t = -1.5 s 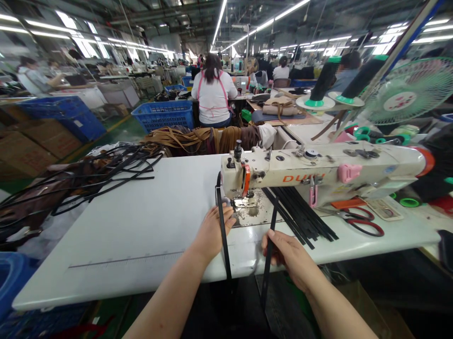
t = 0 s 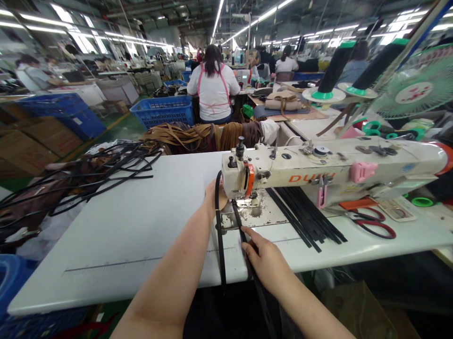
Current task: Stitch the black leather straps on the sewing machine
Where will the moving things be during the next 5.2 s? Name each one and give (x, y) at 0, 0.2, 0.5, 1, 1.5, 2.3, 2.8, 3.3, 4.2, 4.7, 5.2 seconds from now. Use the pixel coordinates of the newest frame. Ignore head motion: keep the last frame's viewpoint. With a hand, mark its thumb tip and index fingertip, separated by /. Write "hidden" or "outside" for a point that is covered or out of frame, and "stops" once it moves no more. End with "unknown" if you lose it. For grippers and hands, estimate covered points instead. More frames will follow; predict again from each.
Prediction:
long black leather strap: hidden (220, 233) (219, 232) (211, 237) (228, 237) (226, 238) (228, 236) stops
short black leather strap: (247, 250) (247, 250) (247, 249) (244, 240) (240, 228) hidden hidden hidden hidden hidden hidden
short black leather strap: (288, 217) (288, 217) (288, 217) (288, 217) (285, 215) (280, 228) (279, 247) (267, 248) (250, 255) (250, 256) (245, 243)
right hand: (245, 242)/(240, 227) (246, 241)/(240, 227) (246, 240)/(241, 227) (246, 242)/(241, 227) (283, 217)/(284, 209) (281, 224)/(276, 211) (277, 232)/(273, 243) (264, 246)/(258, 236) (248, 245)/(241, 231) stops

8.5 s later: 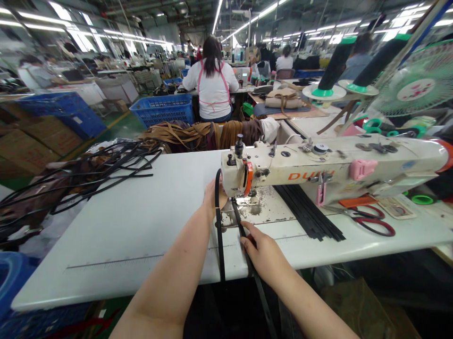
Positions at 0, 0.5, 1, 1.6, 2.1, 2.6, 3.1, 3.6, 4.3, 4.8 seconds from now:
long black leather strap: hidden hidden (219, 231) (228, 235) (226, 236) (226, 234) stops
short black leather strap: (248, 250) (247, 248) (246, 241) (243, 238) (239, 223) hidden hidden hidden hidden hidden
short black leather strap: hidden hidden hidden hidden (285, 201) (285, 206) (284, 232) (283, 239) (263, 251) (248, 251)
right hand: (244, 237)/(239, 222) (244, 235)/(239, 220) (244, 233)/(240, 220) (276, 214)/(274, 208) (288, 204)/(286, 204) (287, 211)/(282, 205) (276, 234)/(276, 237) (272, 241)/(274, 240) (260, 245)/(260, 260) (247, 240)/(239, 228)

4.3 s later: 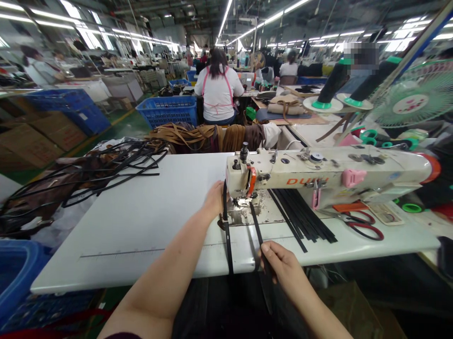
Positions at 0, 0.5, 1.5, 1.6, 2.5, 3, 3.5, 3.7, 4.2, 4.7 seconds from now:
long black leather strap: (227, 232) (225, 232) (227, 230) (227, 229) (233, 224) (231, 225) (230, 232) (230, 233) (230, 232) (230, 229)
short black leather strap: (262, 249) (248, 249) (248, 249) (246, 241) (242, 225) (239, 212) (238, 210) hidden hidden hidden
right hand: (259, 243)/(259, 257) (247, 238)/(240, 227) (246, 233)/(241, 224) (245, 235)/(242, 223) (245, 234)/(239, 220) (247, 232)/(241, 218) (249, 235)/(243, 227) (255, 234)/(249, 229) (261, 235)/(256, 232) (261, 235)/(256, 233)

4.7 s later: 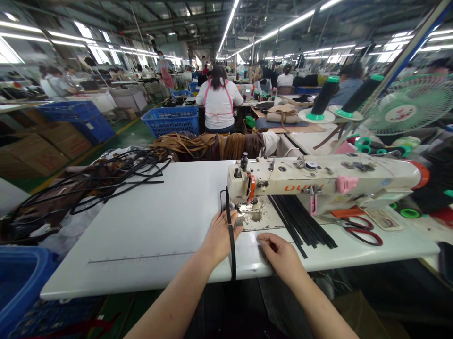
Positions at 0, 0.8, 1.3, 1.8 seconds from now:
long black leather strap: (231, 235) (232, 227) (231, 225) (231, 223)
right hand: (262, 241)/(257, 239) (275, 225)/(274, 226) unknown

